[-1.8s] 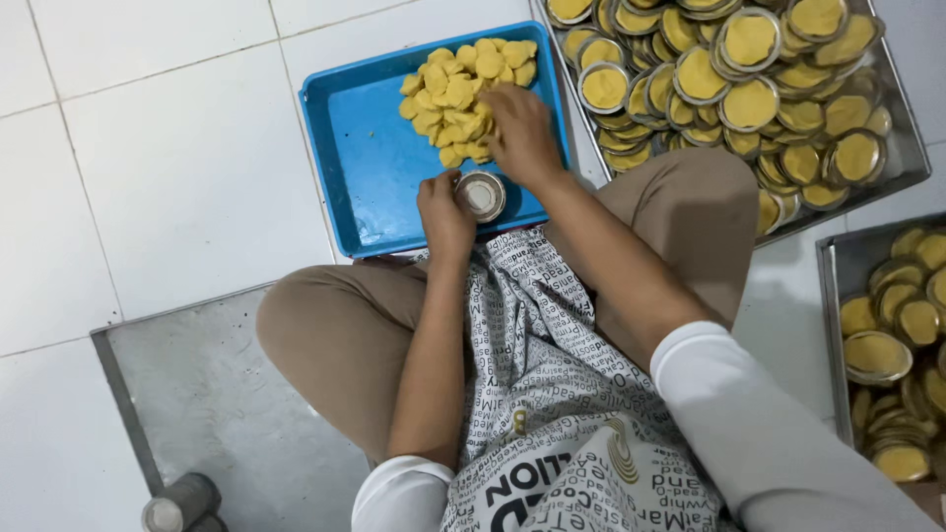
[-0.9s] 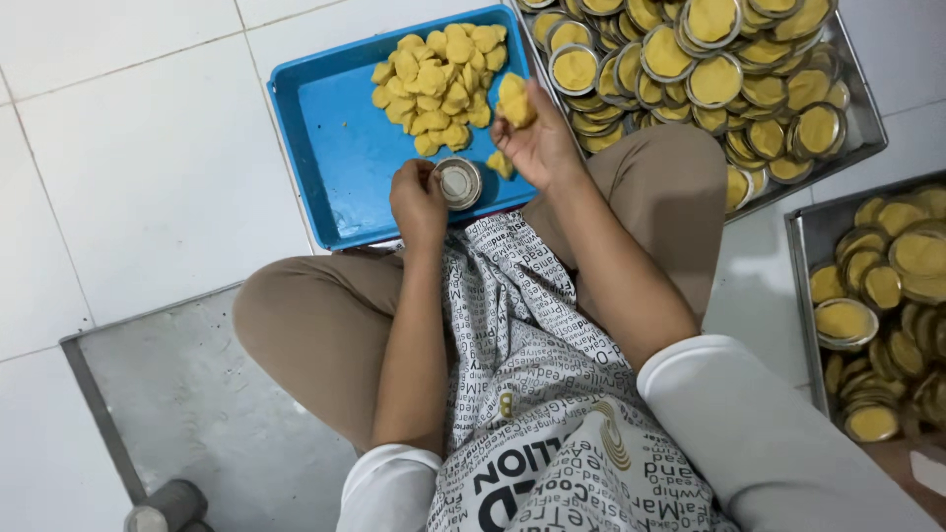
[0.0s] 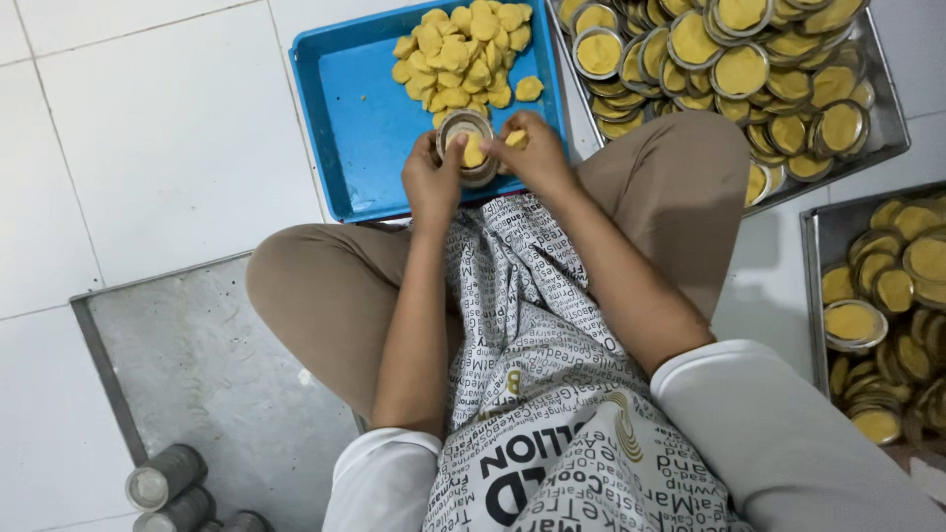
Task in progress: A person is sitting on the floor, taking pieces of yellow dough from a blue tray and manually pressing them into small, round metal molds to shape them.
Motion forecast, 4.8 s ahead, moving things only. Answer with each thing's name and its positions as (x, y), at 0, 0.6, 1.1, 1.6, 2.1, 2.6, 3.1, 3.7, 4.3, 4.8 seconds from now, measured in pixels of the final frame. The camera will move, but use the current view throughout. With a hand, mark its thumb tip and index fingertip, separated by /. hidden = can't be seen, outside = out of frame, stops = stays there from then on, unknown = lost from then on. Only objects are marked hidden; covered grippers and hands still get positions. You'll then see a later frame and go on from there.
round metal mold: (464, 139) (492, 157) (502, 164) outside hidden hidden hidden hidden hidden hidden
round metal mold: hidden hidden hidden (471, 157) (470, 158) (463, 128) (474, 130) (488, 136) (581, 64) outside
handful of yellow dough pieces: (511, 140) (515, 189) (548, 177) (642, 35) (501, 112) (507, 132) (503, 164) hidden hidden (633, 53)
left hand: (459, 136)/(446, 138) (479, 143)/(487, 142) (498, 146)/(496, 132) (454, 146)/(454, 127) (448, 157)/(440, 151) (461, 126)/(448, 129) (481, 124)/(459, 110) (480, 120)/(475, 112) (495, 132)/(487, 117) (460, 149)/(458, 125)
right hand: (480, 144)/(499, 136) (480, 134)/(477, 143) (508, 147)/(514, 152) (657, 9)/(676, 23) (495, 102)/(513, 95) (475, 135)/(492, 113) (485, 118)/(474, 124) (483, 114)/(483, 119) (599, 48)/(591, 68) (642, 23)/(645, 22)

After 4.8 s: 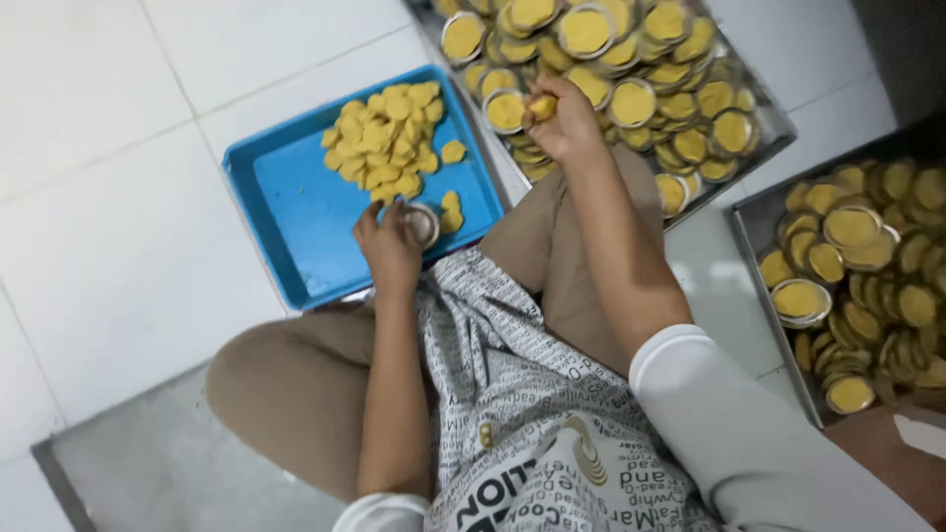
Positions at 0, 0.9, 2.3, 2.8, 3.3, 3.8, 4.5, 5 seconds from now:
round metal mold: (418, 225) (405, 204) (494, 90) (507, 109) stops
handful of yellow dough pieces: (542, 108) (413, 203) hidden hidden hidden hidden hidden hidden
handful of yellow dough pieces: hidden hidden hidden hidden (428, 153) (427, 160) (445, 185) (425, 199)
left hand: (405, 221)/(399, 200) (396, 200)/(383, 208) (376, 200)/(378, 183) (368, 206)/(369, 197) (372, 206)/(372, 196) (370, 209)/(371, 200) (393, 229)/(387, 223) (400, 221)/(390, 223)
right hand: (543, 83)/(546, 82) (406, 216)/(412, 189) (512, 98)/(509, 118) (525, 78)/(531, 88) (423, 171)/(434, 129) (422, 159)/(434, 145) (442, 185)/(442, 171) (427, 190)/(430, 184)

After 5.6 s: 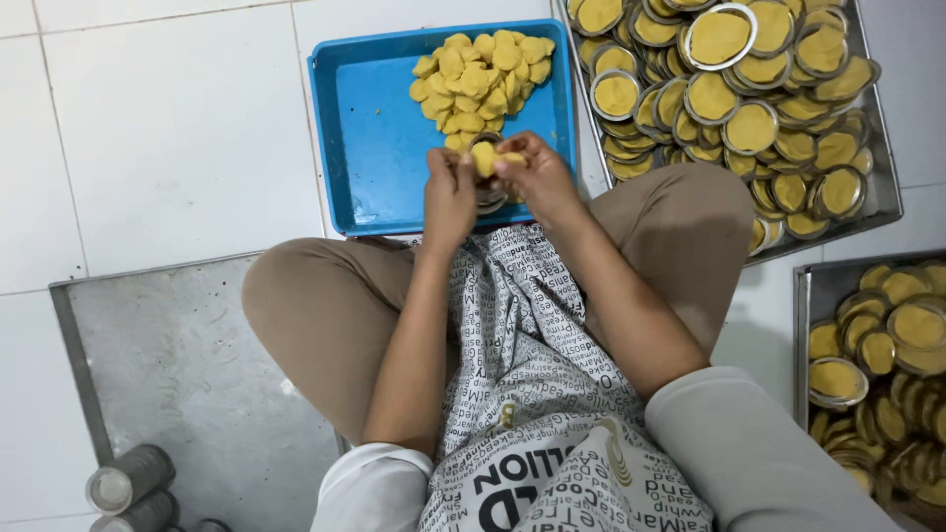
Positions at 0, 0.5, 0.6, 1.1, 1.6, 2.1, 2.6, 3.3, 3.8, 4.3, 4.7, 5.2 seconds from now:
round metal mold: (485, 157) (497, 165) (500, 162) (501, 165) (536, 201) outside hidden hidden hidden hidden hidden hidden
round metal mold: hidden hidden hidden hidden (496, 166) (486, 171) (480, 177) (479, 166) (489, 160) (501, 166) (547, 146) hidden
handful of yellow dough pieces: (498, 158) hidden hidden hidden (575, 209) (657, 70) (513, 144) (479, 160) hidden hidden hidden hidden
left hand: (467, 157)/(463, 161) (492, 154)/(488, 139) (507, 161)/(489, 139) (502, 164)/(483, 135) (517, 178)/(523, 151) (469, 171)/(476, 144) (456, 171)/(454, 161) (477, 149)/(469, 148) (477, 144)/(476, 129) (507, 164)/(497, 126) (489, 154)/(502, 138) (482, 154)/(489, 143)
right hand: (495, 166)/(504, 150) (497, 152)/(496, 164) (508, 150)/(500, 165) (527, 135)/(500, 170) (538, 175)/(544, 194) (674, 37)/(676, 44) (513, 142)/(527, 131) (477, 160)/(478, 156) (483, 168)/(484, 160) (503, 139)/(499, 147) (561, 120)/(561, 112) (664, 39)/(676, 40)

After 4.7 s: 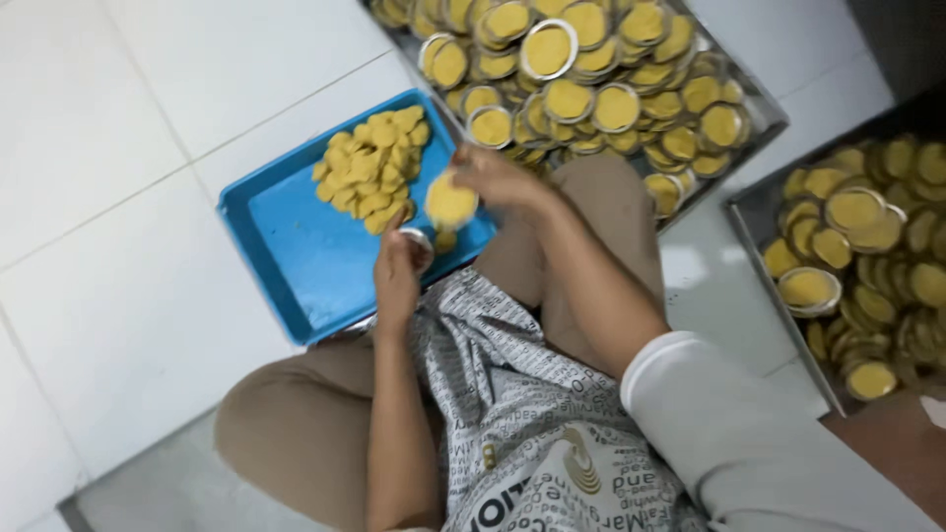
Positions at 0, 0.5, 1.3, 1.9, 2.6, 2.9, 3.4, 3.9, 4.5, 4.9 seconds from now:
round metal mold: (414, 247) (414, 247) (403, 259) (407, 254) (408, 253) (407, 252) (406, 252) (401, 255) (388, 244) (395, 258)
handful of yellow dough pieces: hidden hidden (402, 203) (428, 199) (421, 245) (413, 247) (427, 224) (419, 247) (409, 252) (432, 273)
left hand: (393, 232)/(404, 211) (388, 234)/(395, 220) (384, 259)/(385, 237) (387, 250)/(381, 252) (394, 246)/(387, 251) (390, 247)/(385, 250) (383, 255)/(381, 257) (382, 255)/(379, 254) (390, 249)/(378, 256) (379, 243)/(386, 243)
right hand: (453, 172)/(452, 165) (511, 72)/(521, 69) (399, 222)/(400, 202) (425, 191)/(431, 187) (411, 243)/(414, 234) (403, 256)/(403, 240) (425, 223)/(427, 210) (417, 250)/(415, 237) (402, 255)/(388, 244) (397, 251)/(401, 252)

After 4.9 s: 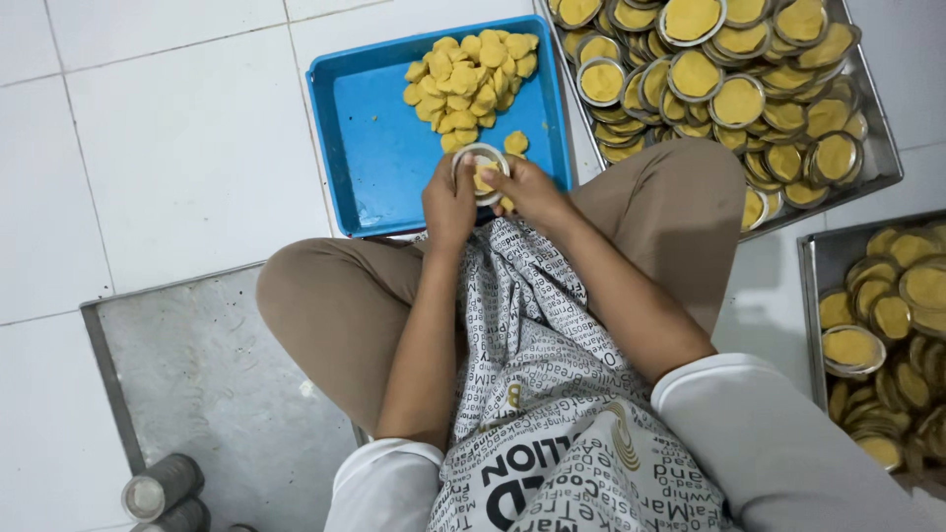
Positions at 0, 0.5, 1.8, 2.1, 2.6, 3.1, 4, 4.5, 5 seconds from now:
round metal mold: (480, 173) (495, 184) outside hidden hidden hidden hidden hidden hidden
round metal mold: hidden hidden (476, 181) (469, 181) (474, 163) (480, 161) (710, 3) (738, 6) outside
handful of yellow dough pieces: (506, 202) hidden (630, 78) (528, 118) (473, 159) hidden hidden hidden hidden
left hand: (470, 152)/(471, 157) (488, 164)/(496, 155) (464, 179)/(468, 156) (446, 181)/(442, 172) (464, 155)/(450, 157) (477, 146)/(468, 136) (485, 153)/(490, 144) stops
right hand: (481, 168)/(481, 173) (494, 166)/(490, 173) (635, 55)/(656, 52) (520, 130)/(531, 108) (477, 167)/(481, 130) (494, 156)/(482, 150) (689, 22)/(681, 22) (637, 66)/(695, 13) (647, 14)/outside

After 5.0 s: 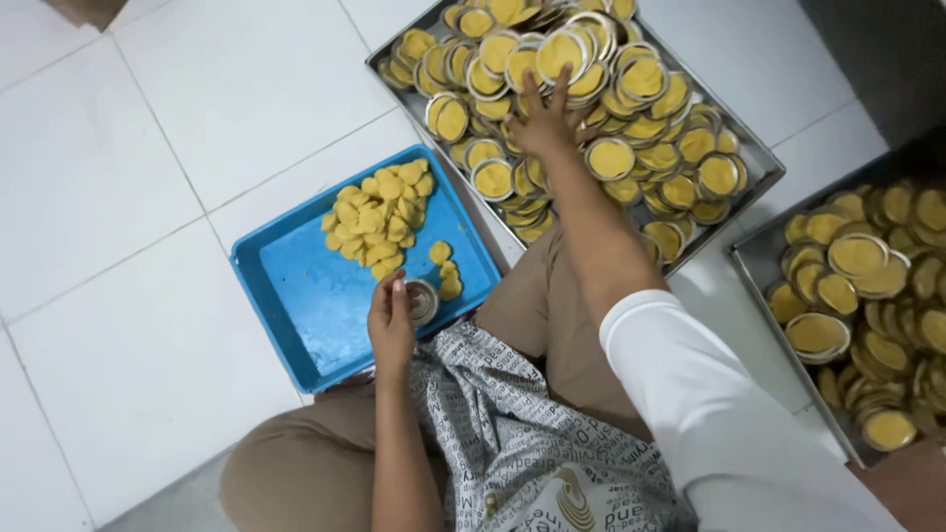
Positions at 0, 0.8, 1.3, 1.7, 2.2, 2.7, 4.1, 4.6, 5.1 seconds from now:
round metal mold: (417, 301) (414, 296) (407, 298) (397, 288) (402, 290) (410, 292) (587, 140) stops
round metal mold: hidden hidden hidden hidden hidden hidden (408, 294) (392, 276) (414, 281)
handful of yellow dough pieces: (446, 272) (441, 265) (437, 261) (407, 284) (442, 311) (454, 302) (430, 256) (423, 259) (447, 295)
left hand: (398, 284)/(404, 271) (402, 299)/(397, 277) (380, 305)/(374, 301) (392, 288)/(387, 289) (409, 285)/(396, 276) (399, 285)/(387, 274) (389, 295)/(380, 294) (388, 281)/(380, 277) (404, 277)/(391, 265)
right hand: (507, 116)/(529, 69) (437, 272)/(435, 250) (436, 255)/(422, 236) (398, 296)/(403, 276) (412, 274)/(400, 276) (423, 263)/(411, 272) (429, 259)/(419, 240) (425, 256)/(421, 245) (422, 269)/(416, 272)

